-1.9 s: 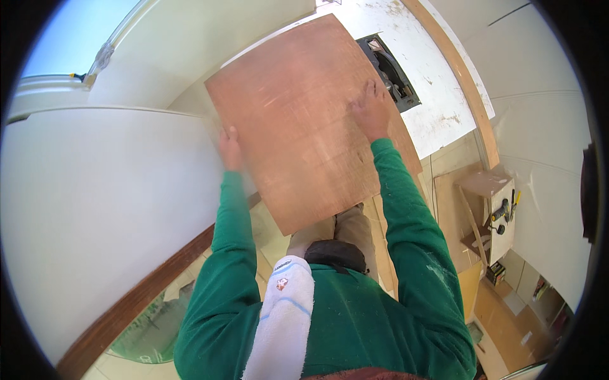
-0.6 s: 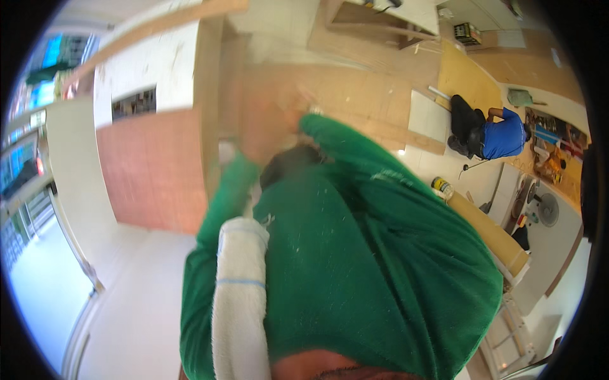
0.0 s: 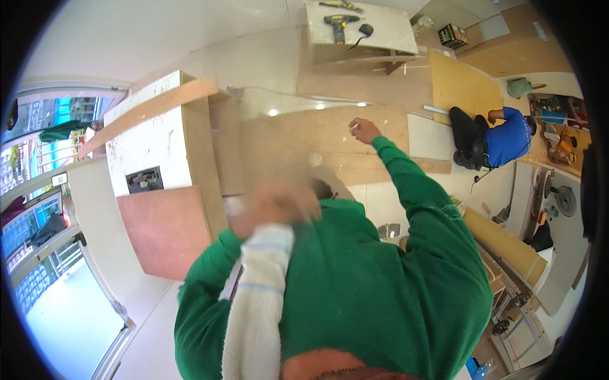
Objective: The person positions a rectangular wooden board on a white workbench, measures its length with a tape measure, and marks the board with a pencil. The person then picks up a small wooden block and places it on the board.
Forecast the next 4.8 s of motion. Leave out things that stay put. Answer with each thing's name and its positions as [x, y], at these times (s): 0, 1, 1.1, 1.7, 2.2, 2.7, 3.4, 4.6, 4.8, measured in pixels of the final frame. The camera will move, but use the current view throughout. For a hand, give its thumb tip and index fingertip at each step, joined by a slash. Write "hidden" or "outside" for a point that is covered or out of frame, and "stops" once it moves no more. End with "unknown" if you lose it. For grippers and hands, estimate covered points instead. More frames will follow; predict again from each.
black tape measure: [366, 29] [366, 29] [368, 32] [348, 53] [240, 213] [229, 281] [218, 302] [230, 284] [229, 285]
left hand: [296, 223]/[305, 217] [260, 108]/[264, 108] [295, 118]/[297, 117] [313, 98]/[302, 96] [266, 178]/[237, 182] [238, 255]/[232, 255] [231, 289]/[231, 289] [232, 275]/[233, 271] [232, 275]/[234, 272]
right hand: [349, 130]/[349, 127] [362, 48]/[371, 38] [364, 43]/[374, 31] [340, 53]/[344, 56] [244, 176]/[243, 178] [218, 220]/[221, 217] [207, 161]/[212, 154] [206, 148]/[210, 144] [207, 148]/[211, 144]

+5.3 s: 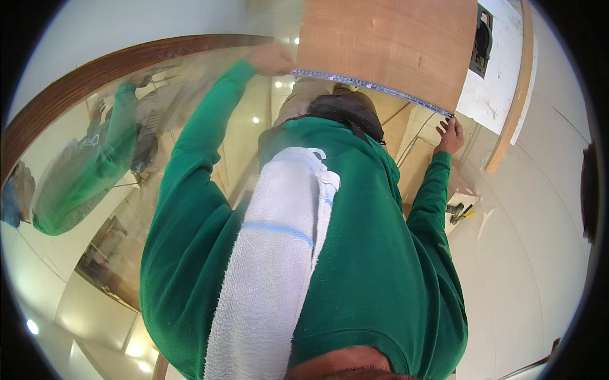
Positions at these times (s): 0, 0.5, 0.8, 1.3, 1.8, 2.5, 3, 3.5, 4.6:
black tape measure: [282, 68] [276, 67] outside outside outside outside stops
left hand: [289, 70]/[288, 69] [285, 67]/[281, 67] outside outside outside outside stops
right hand: [452, 120]/[451, 116] [457, 132]/[460, 134] [432, 99]/[438, 97] outside stops

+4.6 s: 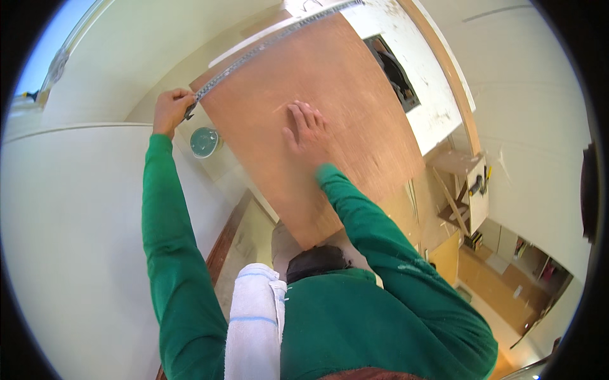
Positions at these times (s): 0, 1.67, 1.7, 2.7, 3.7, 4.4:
black tape measure: [188, 106] [276, 243] [278, 242] [280, 240] [276, 246] [286, 241]
left hand: [192, 99]/[193, 101] [283, 238]/[277, 236] [284, 238]/[278, 236] [286, 234]/[284, 233] [285, 239]/[286, 240] [292, 235]/[290, 233]
right hand: [286, 130]/[293, 107] [391, 218]/[389, 213] [392, 218]/[390, 213] [391, 214]/[389, 210] [411, 180]/[416, 167] [397, 197]/[397, 187]

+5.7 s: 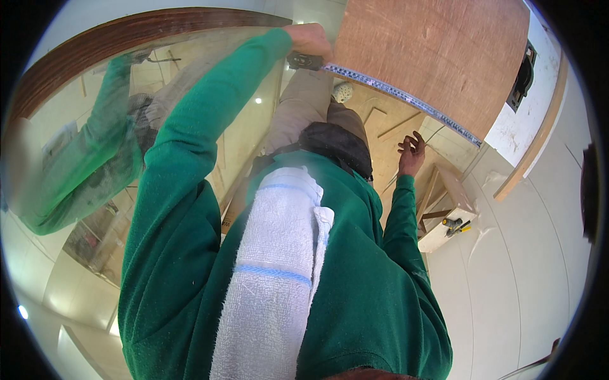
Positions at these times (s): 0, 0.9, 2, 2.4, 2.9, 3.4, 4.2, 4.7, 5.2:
black tape measure: [305, 60] [327, 49] hidden hidden hidden hidden hidden hidden outside
left hand: [323, 62]/[319, 65] [332, 44]/[326, 45] unknown
right hand: [406, 139]/[413, 132] [403, 139]/[408, 131] outside outside outside outside outside outside outside

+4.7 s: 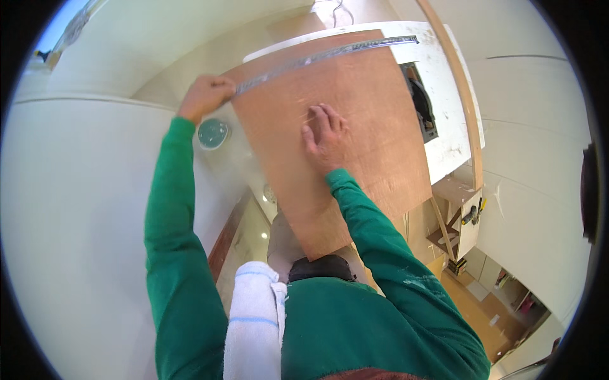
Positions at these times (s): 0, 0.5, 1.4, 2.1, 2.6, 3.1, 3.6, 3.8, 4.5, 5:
black tape measure: [219, 96] [294, 285] [434, 296] [459, 270] [462, 249] [467, 231] [465, 231] [470, 231] stops
left hand: [233, 90]/[231, 95] [249, 217]/[249, 206] [395, 264]/[397, 255] [404, 199]/[404, 198] [416, 206]/[408, 212] [406, 244]/[402, 237] [394, 243]/[388, 237] [385, 240]/[378, 235] [323, 237]/[320, 231] [334, 220]/[333, 215]
right hand: [306, 129]/[313, 108] [309, 130]/[318, 106] [413, 261]/[411, 253] [431, 245]/[427, 241] [449, 241]/[446, 241] [459, 226]/[458, 228] [454, 228]/[457, 235] [444, 226]/[445, 225] [425, 169]/[424, 158] [398, 149]/[406, 135]

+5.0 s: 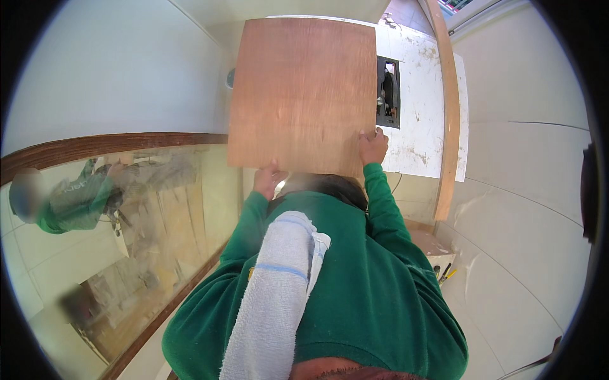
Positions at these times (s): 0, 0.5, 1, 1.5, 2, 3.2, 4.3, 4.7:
reddish plywood board: [341, 97] [341, 96] [315, 87] [279, 56] [285, 119] [300, 134] [309, 136] [310, 137]
reddish plywood board: [267, 95] [269, 93] [295, 68] stops
left hand: [274, 160]/[278, 161] [277, 162]/[281, 167] [238, 39]/[242, 42] [256, 12]/[257, 23] [275, 79]/[261, 90] [306, 100]/[287, 104] [310, 102]/[291, 103] [314, 100]/[288, 105]
right hand: [361, 133]/[377, 129] [373, 116]/[372, 123] [354, 118]/[346, 123] [311, 154]/[308, 147] [379, 203]/[376, 199] [369, 188]/[363, 185] [362, 184]/[356, 179] [363, 184]/[356, 179]

